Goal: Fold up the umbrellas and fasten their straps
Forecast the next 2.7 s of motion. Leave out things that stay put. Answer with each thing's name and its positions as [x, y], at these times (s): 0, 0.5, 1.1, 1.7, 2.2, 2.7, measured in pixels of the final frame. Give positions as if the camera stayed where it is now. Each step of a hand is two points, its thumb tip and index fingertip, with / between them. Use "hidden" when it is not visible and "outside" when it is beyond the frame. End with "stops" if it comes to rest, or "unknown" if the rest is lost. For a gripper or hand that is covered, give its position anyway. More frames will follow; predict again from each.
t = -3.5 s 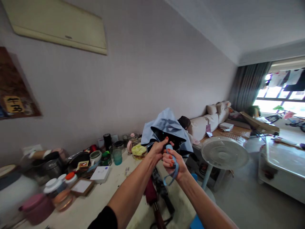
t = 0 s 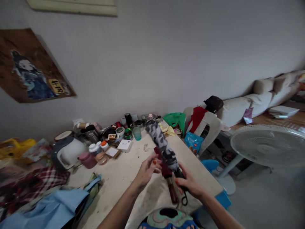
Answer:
grey camouflage umbrella: [163, 146] [189, 153] [225, 139] [259, 123] hidden [199, 24]
left hand: [157, 162]/[159, 159] [173, 162]/[169, 177] [176, 180]/[176, 181] [177, 179]/[176, 182] unknown
right hand: [175, 178]/[172, 165] [191, 183]/[188, 173] [205, 155]/[209, 160] [208, 145]/[212, 149] [175, 170]/[180, 172] [174, 159]/[180, 161]

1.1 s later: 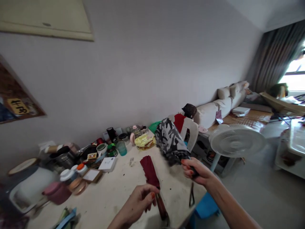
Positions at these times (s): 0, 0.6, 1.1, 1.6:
grey camouflage umbrella: [171, 142] [184, 126] [137, 141] [144, 77]
right hand: [180, 157]/[185, 161] [180, 148]/[184, 151] [152, 177]/[158, 179] [150, 166]/[155, 167]

